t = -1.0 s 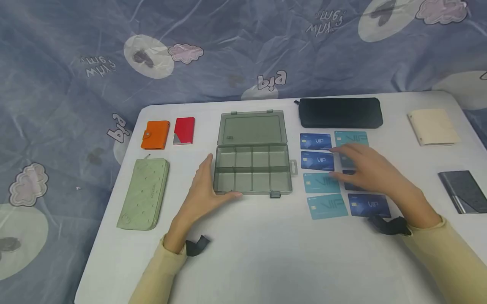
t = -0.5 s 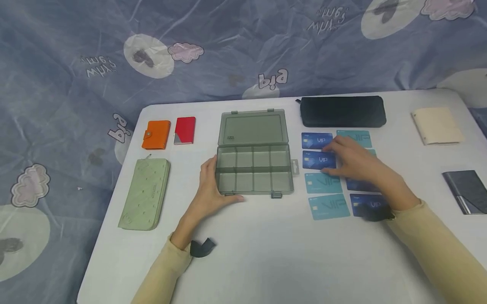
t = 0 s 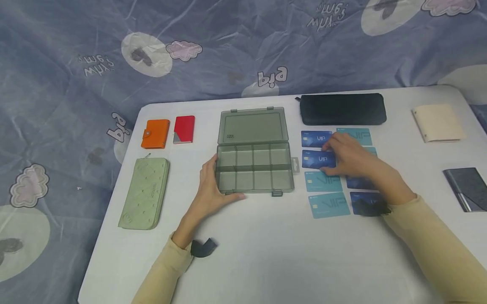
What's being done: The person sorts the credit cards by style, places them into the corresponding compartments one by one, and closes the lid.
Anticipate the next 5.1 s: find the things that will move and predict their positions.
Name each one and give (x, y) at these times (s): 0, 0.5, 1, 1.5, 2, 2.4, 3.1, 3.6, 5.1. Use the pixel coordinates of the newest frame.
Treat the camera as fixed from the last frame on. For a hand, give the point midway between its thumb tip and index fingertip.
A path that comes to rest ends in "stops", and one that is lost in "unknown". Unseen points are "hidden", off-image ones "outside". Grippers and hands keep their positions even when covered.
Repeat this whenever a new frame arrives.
dark blue VIP card: (319, 159) (318, 157) (319, 156) (319, 156) (319, 157) (321, 154) (275, 151) (276, 152) (271, 157)
dark blue VIP card: (317, 139) (317, 139) (317, 139) (317, 139) (317, 139) (317, 139) (317, 139) (317, 139) (316, 150)
right hand: (329, 161) (328, 159) (330, 159) (331, 159) (329, 159) (329, 155) (284, 154) (285, 155) (327, 155)

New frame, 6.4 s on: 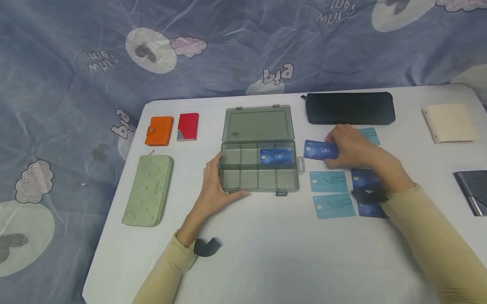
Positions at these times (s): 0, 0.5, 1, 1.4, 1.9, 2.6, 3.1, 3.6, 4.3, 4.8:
dark blue VIP card: (321, 150) (322, 148) (304, 146) (282, 151) (276, 155) stops
light teal VIP card: (328, 182) (328, 182) (328, 182) (328, 182) (328, 182) (328, 182) (327, 179) (327, 175) (330, 165) (291, 171)
right hand: (333, 152) (332, 150) (316, 150) (292, 156) (291, 156) (339, 182) (338, 180) (337, 176) (341, 169) (301, 174)

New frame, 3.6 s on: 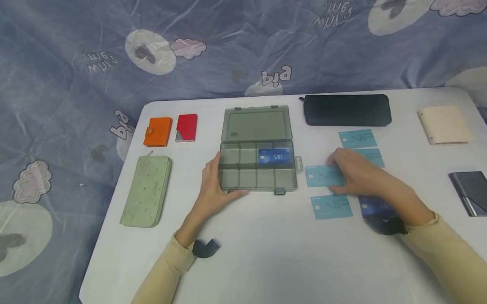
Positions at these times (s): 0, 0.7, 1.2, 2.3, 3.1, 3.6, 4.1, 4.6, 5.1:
light teal VIP card: (325, 176) (328, 166) (289, 171) (274, 178) (274, 178) (274, 178) (274, 178) (274, 178) hidden
light teal VIP card: (332, 207) (332, 207) (332, 207) (332, 207) (328, 198) (326, 192) (327, 186) (300, 172) (279, 174)
right hand: (334, 177) (338, 169) (299, 174) (288, 180) (338, 199) (334, 193) (333, 187) (307, 175) (286, 177)

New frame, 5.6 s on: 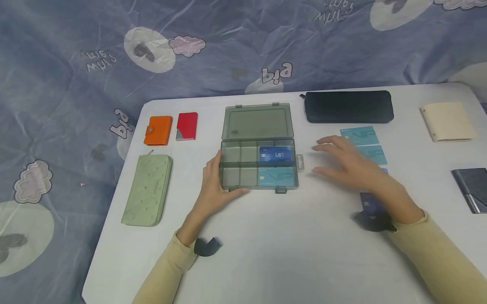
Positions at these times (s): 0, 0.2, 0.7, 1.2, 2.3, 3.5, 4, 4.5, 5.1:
light teal VIP card: (360, 136) (358, 136) (325, 151) (322, 154) (323, 150) (275, 177) stops
light teal VIP card: (369, 155) (369, 155) (369, 155) (369, 155) (369, 155) (369, 155) (362, 164) (363, 162) (349, 163)
right hand: (319, 161) (345, 150) (327, 167) (331, 156) (332, 153) (289, 179) (355, 168) (369, 167) (359, 166)

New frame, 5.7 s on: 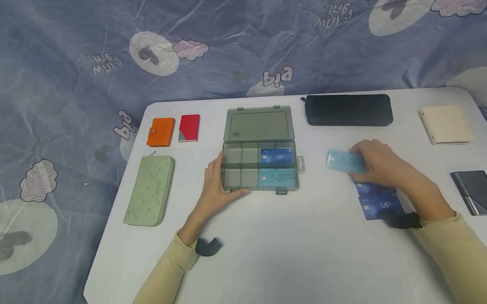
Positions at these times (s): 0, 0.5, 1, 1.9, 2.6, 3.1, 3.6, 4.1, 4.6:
light teal VIP card: (347, 161) (341, 158) (291, 172) (260, 176) stops
dark blue VIP card: (374, 187) (374, 187) (374, 187) (374, 187) (374, 182) (374, 178) (360, 167) (309, 154) (283, 152)
right hand: (358, 164) (353, 161) (305, 175) (344, 179) (384, 185) (380, 179) (367, 170) (318, 159) (289, 158)

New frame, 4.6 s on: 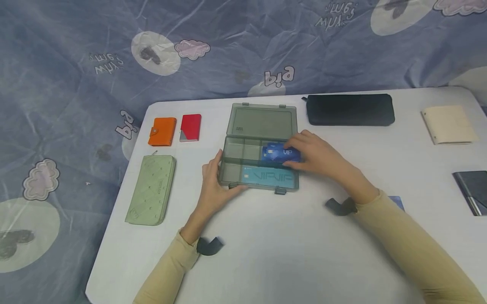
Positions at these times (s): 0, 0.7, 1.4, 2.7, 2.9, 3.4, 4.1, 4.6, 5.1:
dark blue VIP card: (395, 203) (395, 203) (383, 206) (352, 167) (324, 157) (283, 151) (279, 152) (275, 154) (275, 154)
right hand: (290, 158) (289, 159) (388, 208) (356, 171) (329, 160) (288, 153) (287, 154) (287, 156) (281, 179)

